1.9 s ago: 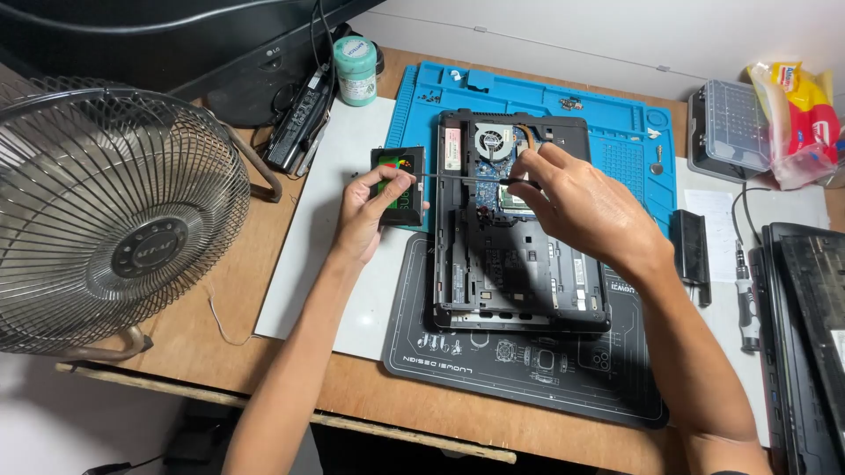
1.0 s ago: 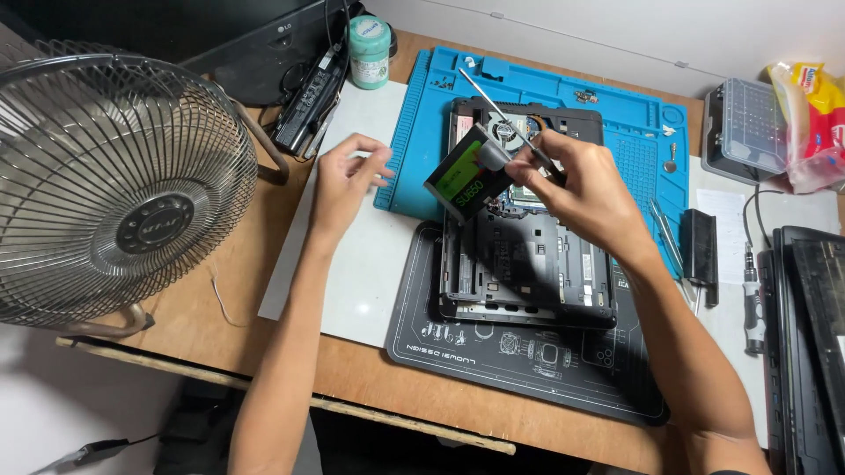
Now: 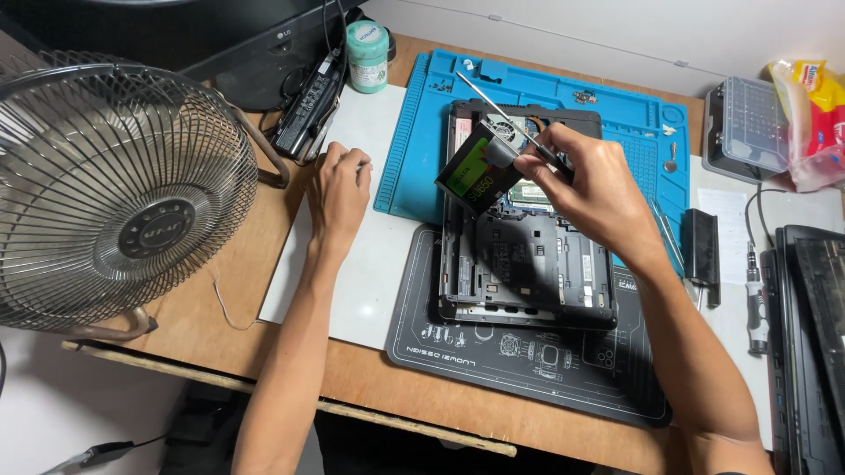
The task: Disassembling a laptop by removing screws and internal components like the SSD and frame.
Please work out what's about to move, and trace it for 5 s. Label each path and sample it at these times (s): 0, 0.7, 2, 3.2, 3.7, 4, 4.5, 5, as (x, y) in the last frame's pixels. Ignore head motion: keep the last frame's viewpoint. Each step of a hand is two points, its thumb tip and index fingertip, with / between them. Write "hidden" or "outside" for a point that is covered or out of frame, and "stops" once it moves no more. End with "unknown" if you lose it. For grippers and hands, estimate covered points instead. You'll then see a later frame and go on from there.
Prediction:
black SSD with green label: (479, 172) (477, 175) (480, 173) (483, 172) (480, 174) (476, 172) (459, 181) (470, 193)
black drive caddy bracket: (500, 153) (499, 155) (501, 155) (505, 152) (501, 154) (498, 155) (478, 167) (487, 177)
long screwdriver with black and blue handle: (524, 133) (521, 136) (521, 135) (525, 131) (521, 134) (518, 133) (499, 148) (559, 211)
left hand: (367, 167)/(369, 166) (362, 165)/(362, 167) (364, 166)/(362, 165) (363, 165)/(364, 160) (363, 157)/(363, 159) (418, 169)/(401, 144) (469, 216)/(435, 152) (472, 233)/(449, 167)
right hand: (524, 165)/(527, 166) (521, 165)/(525, 167) (524, 165)/(529, 165) (527, 164)/(532, 163) (527, 165)/(529, 164) (521, 165)/(525, 167) (499, 180)/(503, 175) (573, 227)/(573, 215)

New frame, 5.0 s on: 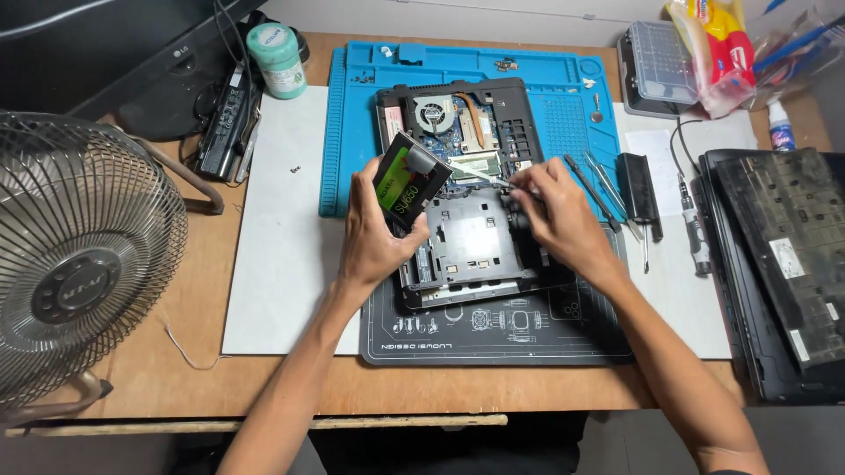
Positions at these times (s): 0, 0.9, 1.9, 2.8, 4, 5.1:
black SSD with green label: (408, 182) (397, 178) (378, 187) (387, 192) (365, 182) (377, 171)
black drive caddy bracket: (421, 162) (405, 157) (384, 172) (394, 175) (375, 184) hidden
long screwdriver with black and blue handle: (499, 182) (470, 216) (500, 216) stops
left hand: (419, 221)/(381, 160) (415, 212)/(361, 146) (414, 201)/(349, 153) (419, 207)/(365, 159) (386, 191)/(355, 152) (375, 195)/(332, 132)
right hand: (514, 195)/(512, 183) (453, 207)/(447, 184) (413, 199)/(400, 177) (418, 202)/(409, 183) (393, 212)/(384, 179) (407, 191)/(418, 166)

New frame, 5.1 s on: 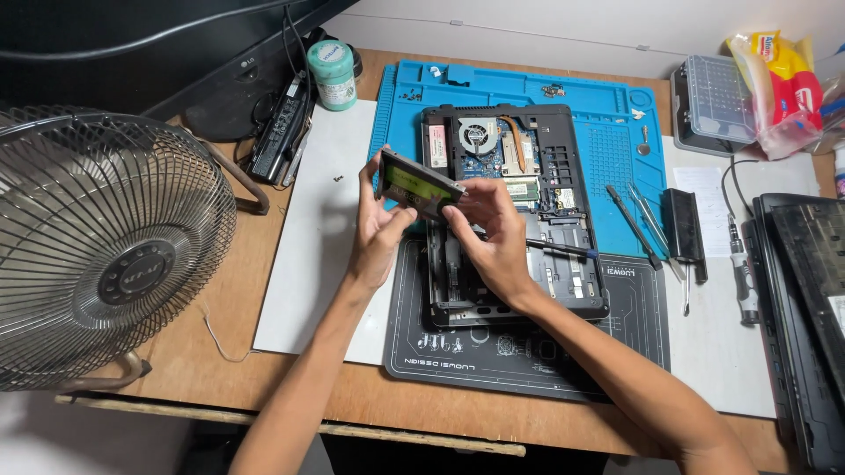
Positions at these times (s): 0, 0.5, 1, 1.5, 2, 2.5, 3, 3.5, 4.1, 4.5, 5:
black SSD with green label: (417, 187) (403, 195) (407, 196) (414, 202) (403, 204) (396, 205) (402, 211) (369, 202) (308, 183) (372, 193) (335, 231)
left hand: (412, 210)/(378, 147) (411, 192)/(383, 171) (415, 196)/(385, 176) (422, 202)/(391, 187) (419, 209)/(382, 184) (414, 212)/(373, 164) (431, 243)/(392, 149) (370, 214)/(344, 133) (274, 174)/(277, 126) (395, 205)/(369, 153) (356, 240)/(333, 204)
right hand: (445, 210)/(458, 186) (446, 216)/(436, 194) (447, 217)/(435, 193) (454, 223)/(438, 202) (441, 233)/(426, 208) (434, 236)/(419, 209) (433, 226)/(423, 203) (454, 211)/(450, 176) (453, 207)/(448, 174) (464, 205)/(485, 159) (460, 205)/(476, 164)

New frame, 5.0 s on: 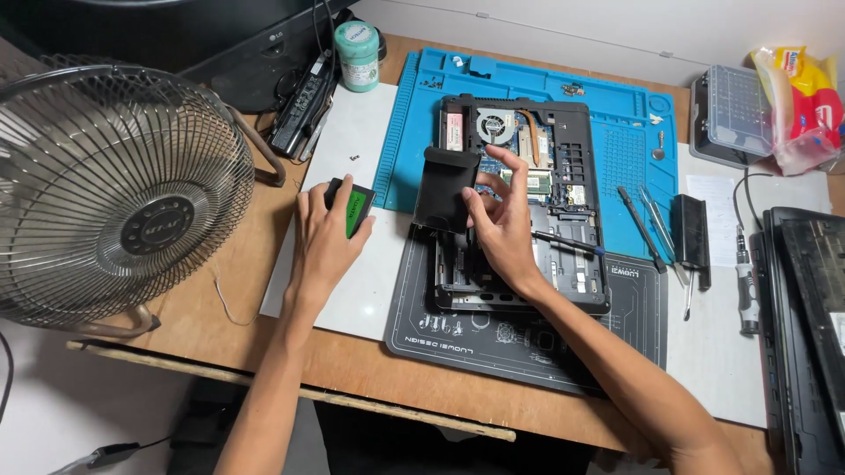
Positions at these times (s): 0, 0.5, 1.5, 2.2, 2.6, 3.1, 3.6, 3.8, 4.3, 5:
black SSD with green label: (349, 208) (348, 221) (348, 221) (348, 221) (348, 221) (348, 221) (348, 221) (345, 216) (333, 170) (341, 137)
black drive caddy bracket: (446, 190) (444, 191) (444, 193) (358, 143) (344, 125) stops
left hand: (369, 218)/(349, 181) (356, 169)/(352, 150) (352, 156)/(359, 157) (334, 139)/(337, 137) (357, 145)/(361, 145) (386, 173)/(354, 141) (342, 157)/(322, 127) (365, 193)/(326, 153) (353, 191)/(322, 149) (370, 157)/(352, 126)
right hand: (473, 192)/(493, 152) (471, 192)/(489, 152) (465, 193)/(479, 156) (374, 143)/(371, 113) (405, 184)/(397, 155) (484, 252)/(471, 242) (435, 327)/(418, 328) (438, 328)/(418, 330) stops

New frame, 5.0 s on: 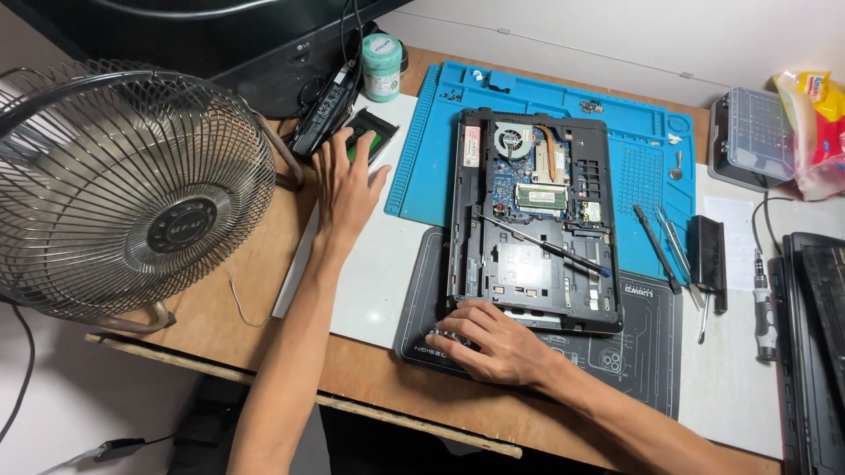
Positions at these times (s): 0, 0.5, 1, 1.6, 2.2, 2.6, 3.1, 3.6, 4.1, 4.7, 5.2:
black SSD with green label: (359, 146) (359, 147) (360, 147) (408, 165) (403, 164) stops
long black laptop battery: (322, 112) (322, 112) (322, 112) (322, 112) (322, 112) (322, 112) (331, 105) (334, 95) (324, 112) stops
left hand: (386, 167)/(370, 136) (373, 170)/(345, 136) (375, 166)/(350, 138) (423, 184)/(401, 160) (420, 183)/(396, 159) (404, 165)/(388, 153) (339, 139)/(335, 112) (326, 136)/(326, 125) (364, 166)/(357, 148) (365, 164)/(351, 138) (358, 165)/(339, 134)

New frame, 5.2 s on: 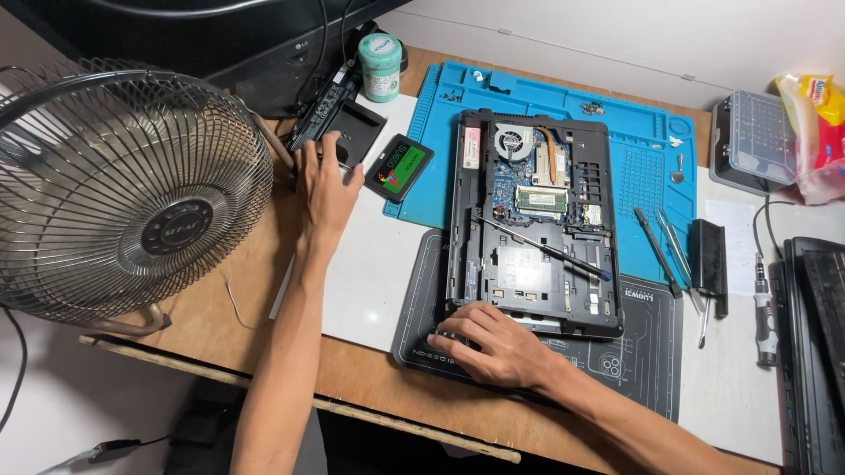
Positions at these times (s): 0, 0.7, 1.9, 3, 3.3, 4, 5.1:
metal tweezers: (673, 244) (673, 244) (673, 244) (673, 244) (673, 244) (671, 228) (633, 222)
left hand: (356, 166)/(337, 134) (412, 188)/(394, 168) (486, 235)/(496, 219) (475, 231)/(479, 228) (476, 231)/(479, 228) (476, 230)/(481, 222) (492, 224)/(495, 213)
right hand: (447, 344)/(433, 343) (447, 345)/(433, 342) (667, 240)/(661, 232) (592, 262)/(598, 255) (586, 262)/(590, 254) (673, 249)/(683, 250) (624, 249)/(633, 237)

